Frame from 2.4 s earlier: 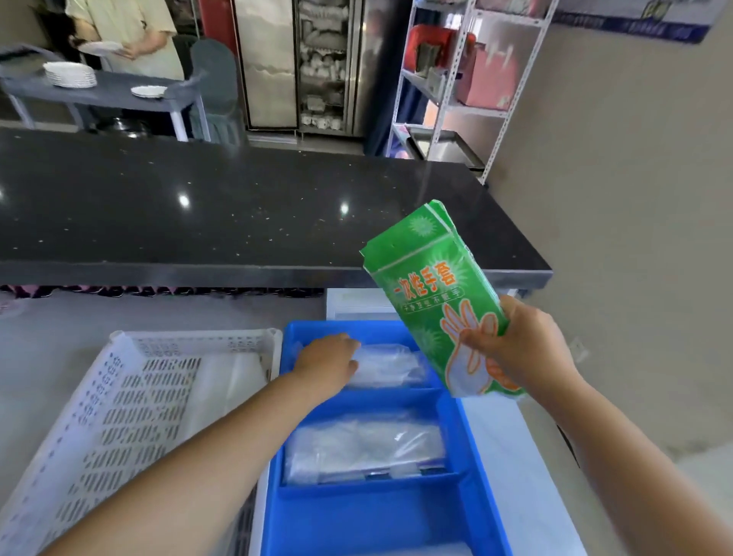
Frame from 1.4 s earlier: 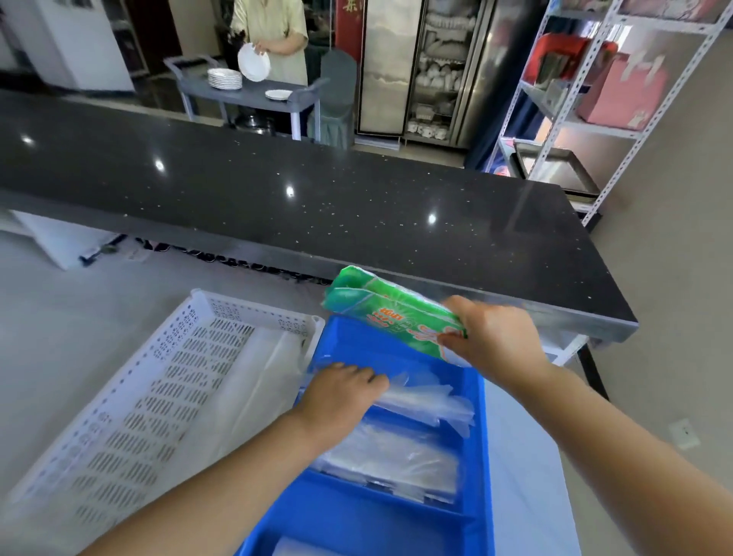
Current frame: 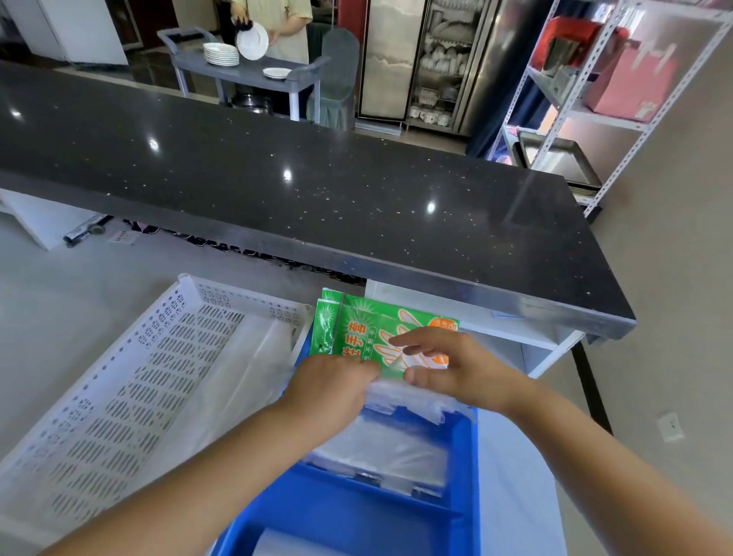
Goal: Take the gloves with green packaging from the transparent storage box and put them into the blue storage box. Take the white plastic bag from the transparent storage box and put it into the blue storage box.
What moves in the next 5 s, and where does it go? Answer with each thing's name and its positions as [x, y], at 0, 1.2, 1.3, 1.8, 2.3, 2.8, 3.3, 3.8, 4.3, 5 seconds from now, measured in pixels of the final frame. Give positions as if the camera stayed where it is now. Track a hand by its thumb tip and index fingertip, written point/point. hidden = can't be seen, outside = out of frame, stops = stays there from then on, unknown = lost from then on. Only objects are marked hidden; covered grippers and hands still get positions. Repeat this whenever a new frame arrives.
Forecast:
loose clear plastic gloves: [401, 398] [368, 351] [363, 354] [374, 373] [387, 376] [378, 373] [381, 380] [381, 380] [381, 380] hidden
left hand: [351, 398]/[357, 388] [345, 332]/[338, 321] [339, 338]/[331, 322] [350, 380]/[361, 356] [345, 354]/[344, 359] [329, 351]/[335, 350] [308, 326]/[320, 323] [166, 491]/[188, 476] outside outside
right hand: [400, 377]/[389, 344] [436, 381]/[416, 370] [435, 394]/[416, 379] [402, 384]/[400, 374] [416, 368]/[410, 360] [432, 375]/[425, 371] [452, 387]/[441, 380] [305, 524]/[296, 528] outside outside

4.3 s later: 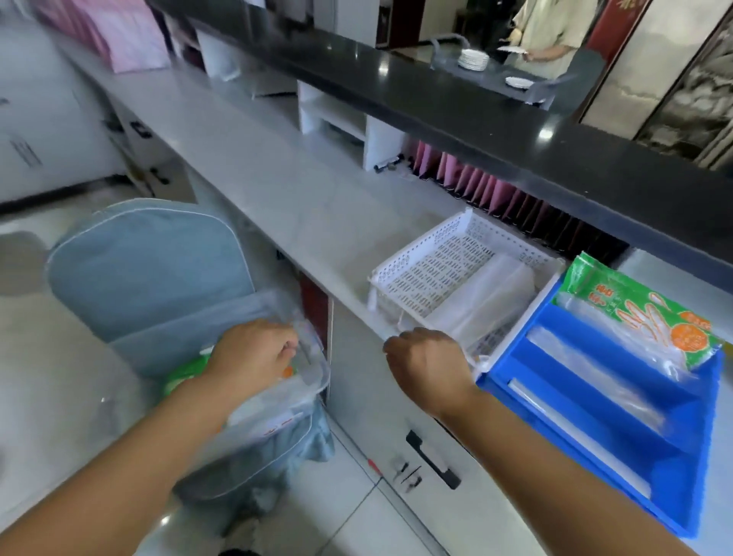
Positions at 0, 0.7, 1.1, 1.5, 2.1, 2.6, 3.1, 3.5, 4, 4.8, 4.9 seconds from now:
banded white plastic bag bundle: hidden [259, 398] [259, 398] [260, 395] [228, 367] [191, 373] [173, 390] [169, 380] [169, 324] [416, 331] [461, 341]
second banded white plastic bag bundle: hidden [246, 345] [246, 345] [246, 345] [246, 345] [246, 345] [241, 350] [226, 344] [208, 304] [424, 327] [471, 338]
left hand: [287, 347]/[291, 349] [105, 365]/[111, 370] [142, 387]/[149, 389] [171, 404]/[176, 405] [186, 375]/[186, 382] [174, 353]/[175, 356] [159, 381]/[160, 379] [151, 369]/[154, 369] [151, 302]/[147, 304] [419, 305]/[416, 294] [468, 311]/[460, 302]
right hand: [412, 369]/[410, 375] [231, 352]/[233, 356] [237, 382]/[233, 387] [241, 407]/[239, 397] [229, 361]/[226, 359] [194, 376]/[200, 370] [238, 352]/[237, 342] [221, 343]/[218, 340] [201, 296]/[195, 290] [424, 316]/[443, 307] [479, 333]/[505, 319]

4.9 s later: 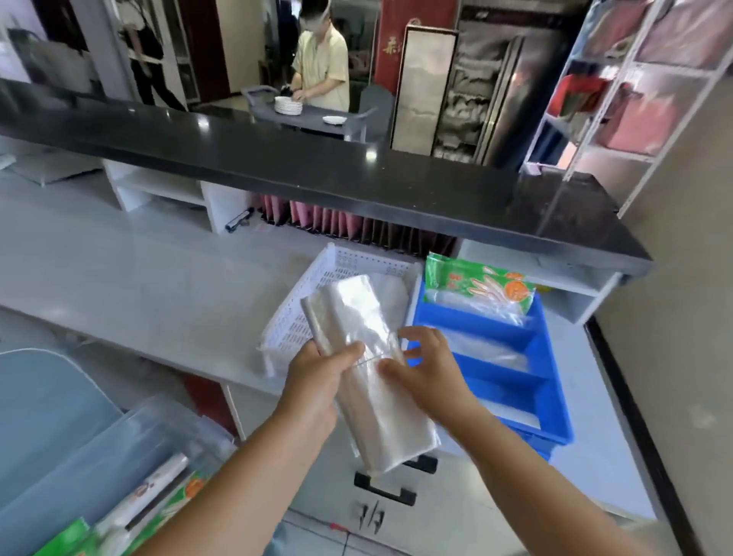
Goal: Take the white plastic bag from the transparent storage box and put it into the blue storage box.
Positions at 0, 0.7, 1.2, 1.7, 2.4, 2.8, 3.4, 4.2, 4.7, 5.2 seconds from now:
banded white plastic bag bundle: [366, 373] [486, 330] [485, 304] [487, 307] [499, 300] [517, 288] [482, 299] [485, 314] stops
second banded white plastic bag bundle: [373, 367] [491, 325] [490, 298] [490, 303] [503, 295] [523, 281] [486, 294] [487, 307] stops
left hand: [362, 346]/[352, 340] [464, 291]/[484, 300] [457, 273]/[429, 251] [459, 315]/[467, 298] [433, 301]/[434, 295] [463, 339]/[467, 331] [479, 346]/[472, 348] [479, 331]/[476, 332] [470, 340]/[458, 309] [456, 329]/[456, 319]
right hand: [378, 361]/[394, 338] [476, 355]/[495, 320] [489, 318]/[490, 309] [506, 322]/[501, 314] [518, 309]/[512, 301] [539, 298]/[537, 292] [501, 309]/[495, 301] [501, 320]/[493, 309] [501, 348]/[501, 326] [501, 346]/[501, 338]

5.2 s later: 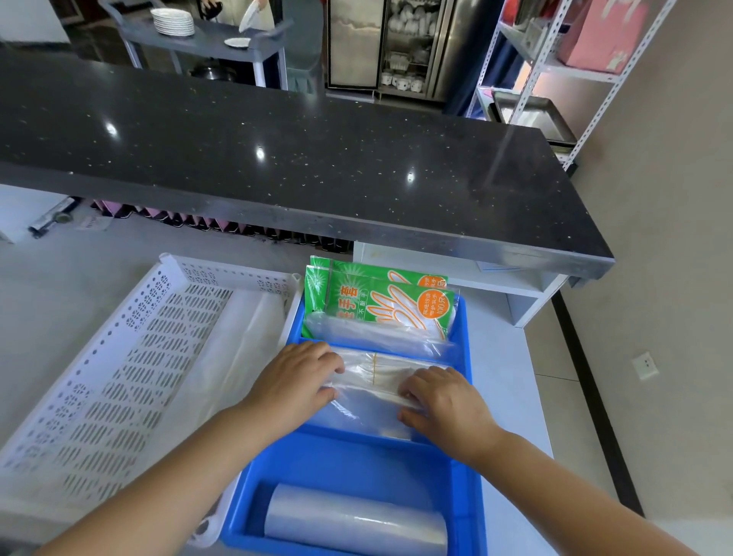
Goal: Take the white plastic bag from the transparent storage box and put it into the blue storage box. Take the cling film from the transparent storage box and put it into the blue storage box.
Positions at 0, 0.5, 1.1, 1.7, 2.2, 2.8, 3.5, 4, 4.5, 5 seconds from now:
banded white plastic bag bundle: [374, 374] [375, 376] [372, 378] [371, 374] [367, 371] [369, 391] stops
loose translucent plastic bags: [366, 413] [366, 420] [361, 422] [354, 413] [348, 406] [332, 462] stops
left hand: [336, 391]/[339, 370] [318, 412]/[299, 402] [317, 404]/[321, 390] [294, 387]/[297, 378] [322, 384]/[328, 358] [157, 481]/[163, 460] outside outside outside outside
right hand: [400, 411]/[403, 392] [411, 422]/[410, 408] [406, 422]/[407, 399] [420, 411]/[418, 393] [395, 394]/[403, 359] [252, 456]/[249, 454] outside outside outside outside

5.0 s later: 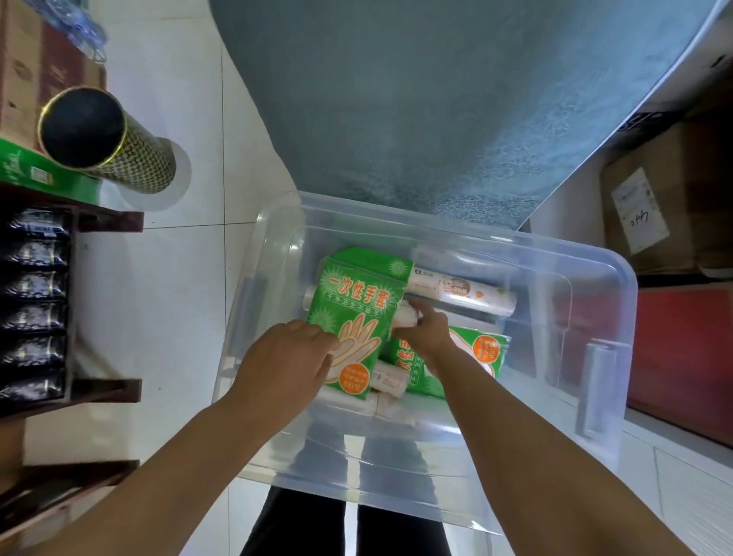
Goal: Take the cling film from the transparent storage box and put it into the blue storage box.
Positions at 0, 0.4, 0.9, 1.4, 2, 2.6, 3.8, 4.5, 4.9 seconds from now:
labelled cling film roll: [401, 314] [425, 330] [462, 351] [366, 334] [386, 328] outside hidden hidden hidden
second labelled cling film roll: [460, 292] [460, 292] [460, 292] [449, 289] [476, 309] outside hidden hidden hidden
left hand: [326, 368]/[332, 358] [358, 363]/[367, 353] [418, 365]/[445, 297] [334, 372]/[330, 329] [352, 369]/[346, 312] outside unknown
right hand: [393, 335]/[406, 304] [444, 362]/[460, 330] [522, 418]/[548, 364] [470, 310]/[478, 285] [496, 349]/[516, 324] outside unknown

